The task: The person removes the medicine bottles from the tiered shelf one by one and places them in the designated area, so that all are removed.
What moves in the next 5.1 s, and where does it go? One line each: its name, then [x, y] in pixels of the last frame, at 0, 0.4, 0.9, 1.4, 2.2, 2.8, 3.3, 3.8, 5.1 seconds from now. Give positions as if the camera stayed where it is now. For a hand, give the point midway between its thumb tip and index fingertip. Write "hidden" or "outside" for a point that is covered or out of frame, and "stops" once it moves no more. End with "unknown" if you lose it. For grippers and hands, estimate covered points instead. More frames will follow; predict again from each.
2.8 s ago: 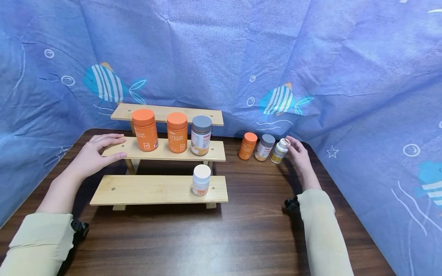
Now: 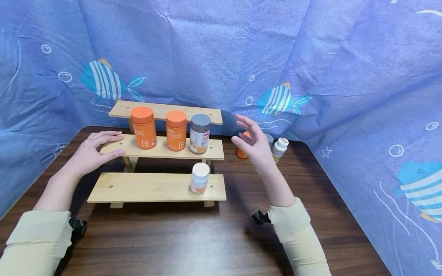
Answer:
gray-lidded bottle: [200, 134] [200, 134] [200, 134] [200, 134] [200, 134] [208, 132] [218, 129] [232, 131] [249, 148]
right hand: [235, 126] [219, 129] [208, 128] [204, 124] [202, 123] [210, 120] [222, 117] [235, 119] [253, 141]

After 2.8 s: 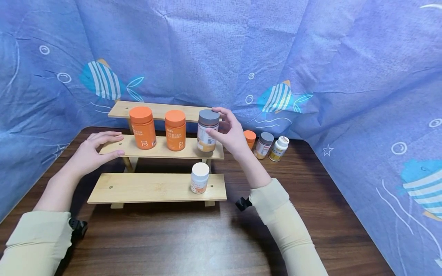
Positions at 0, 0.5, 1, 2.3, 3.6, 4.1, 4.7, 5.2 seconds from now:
gray-lidded bottle: [207, 131] [217, 129] [232, 130] [249, 148] [248, 159] [249, 159] [249, 155] [255, 163]
right hand: [209, 119] [221, 117] [235, 118] [253, 140] [251, 151] [252, 152] [253, 150] [255, 148]

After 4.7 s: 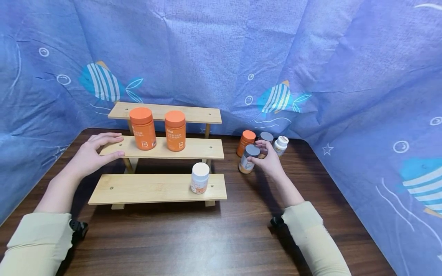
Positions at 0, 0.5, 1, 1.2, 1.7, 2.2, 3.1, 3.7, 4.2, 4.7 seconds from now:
gray-lidded bottle: [249, 159] [254, 169] stops
right hand: [253, 151] [254, 149] [251, 143] [248, 139] [235, 130] [217, 124] [182, 123] [172, 120] [169, 121] [169, 122]

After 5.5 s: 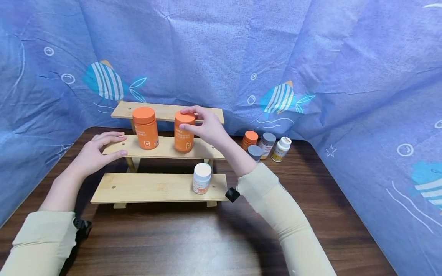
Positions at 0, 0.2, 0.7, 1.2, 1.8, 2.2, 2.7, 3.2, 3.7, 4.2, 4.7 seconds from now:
medium orange bottle: [184, 132] [187, 131] [197, 128] [211, 120] [231, 118] [246, 119] [262, 123] [275, 130] [282, 141] [277, 154] [270, 160]
right hand: [179, 119] [182, 118] [193, 114] [208, 107] [231, 103] [247, 104] [267, 108] [281, 117] [288, 130] [282, 146] [274, 153]

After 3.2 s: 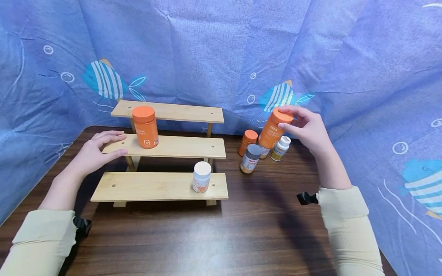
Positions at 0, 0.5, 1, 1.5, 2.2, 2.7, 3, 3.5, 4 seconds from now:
medium orange bottle: [275, 129] [281, 140] [277, 154] [270, 159] [269, 161] [266, 164] stops
right hand: [281, 117] [287, 129] [281, 145] [273, 152] [271, 154] [274, 151] [275, 147] [271, 136] [260, 125]

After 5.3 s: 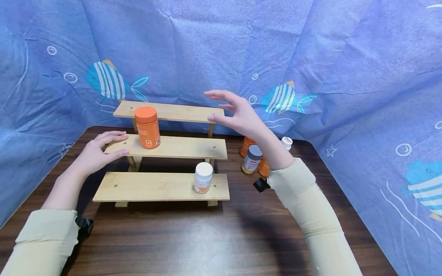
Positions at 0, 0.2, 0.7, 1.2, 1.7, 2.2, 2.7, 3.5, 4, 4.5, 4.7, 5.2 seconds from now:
large orange bottle: [148, 127] [148, 127] [148, 127] [148, 127] [148, 127] [148, 128] [150, 130] [163, 125] [181, 123] [207, 118] [219, 118] [250, 123]
right hand: [207, 105] [195, 104] [164, 103] [145, 108] [143, 115] [144, 115] [146, 118] [161, 111] [182, 109] [212, 103] [225, 103] [259, 109]

